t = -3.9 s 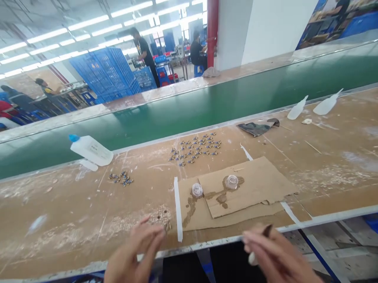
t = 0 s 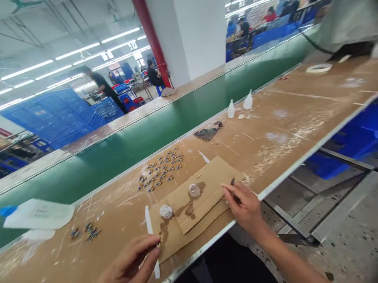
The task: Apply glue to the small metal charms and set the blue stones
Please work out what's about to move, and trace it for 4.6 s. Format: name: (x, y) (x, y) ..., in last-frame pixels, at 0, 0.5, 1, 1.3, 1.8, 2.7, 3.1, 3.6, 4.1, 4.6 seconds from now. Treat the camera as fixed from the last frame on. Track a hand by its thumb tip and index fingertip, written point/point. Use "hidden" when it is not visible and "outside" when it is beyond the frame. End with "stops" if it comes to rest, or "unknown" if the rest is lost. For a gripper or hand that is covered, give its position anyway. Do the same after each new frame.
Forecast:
small metal charm: hidden (190, 189) (197, 185) (200, 184) (201, 184) (119, 268) outside outside stops
dark hand tool with white tip: (230, 186) (235, 181) (236, 180) (237, 179) (237, 179) (233, 188) (226, 196) stops
right hand: (226, 189)/(221, 185) (231, 188)/(225, 182) (233, 185)/(227, 182) (235, 185)/(229, 182) (235, 185)/(229, 181) (226, 192)/(223, 186) (218, 198)/(217, 193) (219, 200)/(218, 192) stops

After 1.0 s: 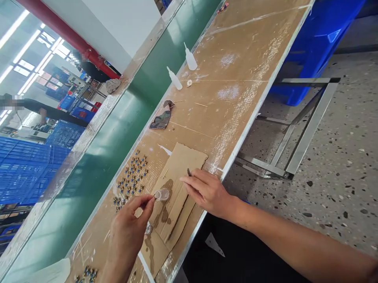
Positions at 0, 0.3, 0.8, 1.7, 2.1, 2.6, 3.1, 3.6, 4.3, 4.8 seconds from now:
small metal charm: (155, 197) (157, 196) (158, 196) outside outside outside outside outside outside outside
dark hand tool with white tip: (190, 175) (190, 174) (190, 174) (188, 187) (185, 198) (188, 194) stops
left hand: (153, 200)/(154, 201) (155, 199)/(155, 201) (155, 197)/(156, 202) outside outside outside outside outside outside outside
right hand: (186, 184)/(182, 181) (187, 183)/(183, 181) (188, 183)/(183, 181) (185, 192)/(178, 189) (179, 201)/(177, 196) (184, 200)/(181, 192) (185, 199)/(182, 192) (186, 199)/(183, 190) (185, 200)/(182, 190) (183, 200)/(180, 193)

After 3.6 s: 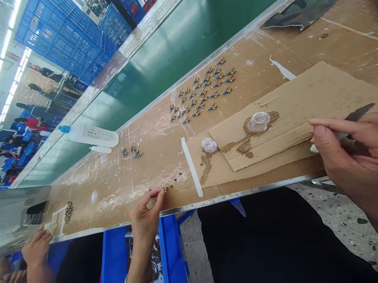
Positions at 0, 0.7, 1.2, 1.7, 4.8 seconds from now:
small metal charm: (164, 189) (166, 188) (167, 188) (166, 194) (184, 185)
dark hand tool with white tip: (347, 125) (347, 123) (349, 122) hidden (327, 192)
left hand: (163, 194)/(163, 193) (165, 190)/(165, 191) (165, 189)/(166, 191) (164, 202)/(167, 200) (180, 194)/(183, 189)

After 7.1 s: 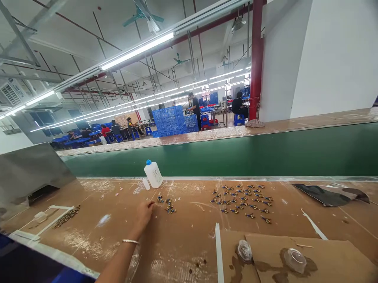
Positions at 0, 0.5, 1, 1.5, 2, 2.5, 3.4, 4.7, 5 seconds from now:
small metal charm: hidden (163, 195) (171, 198) (227, 227) (303, 246) (318, 251) (309, 246) (194, 265) (194, 265)
left hand: (159, 201)/(158, 198) (167, 195)/(165, 191) (173, 196)/(168, 196) (231, 227)/(221, 224) (312, 252)/(294, 246) (322, 251)/(308, 251) (315, 249)/(297, 244) (194, 269)/(188, 267) (194, 268)/(188, 267)

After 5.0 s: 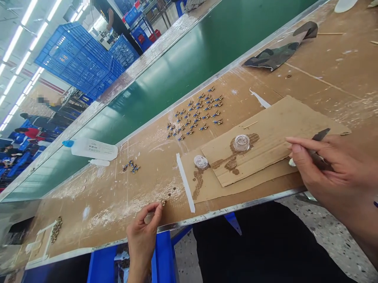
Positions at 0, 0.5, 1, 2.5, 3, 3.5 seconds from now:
small metal charm: (163, 203) (164, 202) (165, 201) (167, 202) (178, 215) (202, 239)
dark hand tool with white tip: (314, 143) (315, 143) (316, 142) (316, 142) (273, 198) (216, 218)
left hand: (162, 207)/(160, 207) (162, 206)/(161, 206) (163, 204)/(162, 205) (166, 201)/(166, 203) (175, 225)/(171, 219) (193, 259)/(202, 252)
right hand: (293, 146)/(291, 137) (294, 146)/(289, 138) (293, 147)/(289, 138) (295, 145)/(291, 137) (255, 223)/(239, 214) (214, 245)/(207, 238)

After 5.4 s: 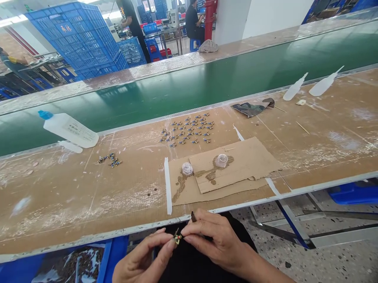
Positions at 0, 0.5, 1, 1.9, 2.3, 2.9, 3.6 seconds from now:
small metal charm: (177, 237) (179, 238) (171, 235) (177, 236) (178, 236) (158, 189) (215, 134)
dark hand tool with white tip: (194, 219) (194, 220) (196, 215) (189, 219) (190, 219) (249, 188) (263, 162)
right hand: (188, 241)/(182, 236) (188, 240)/(182, 236) (191, 236)/(183, 229) (187, 240)/(181, 239) (188, 240)/(184, 238) (238, 196)/(229, 187) (258, 167)/(251, 160)

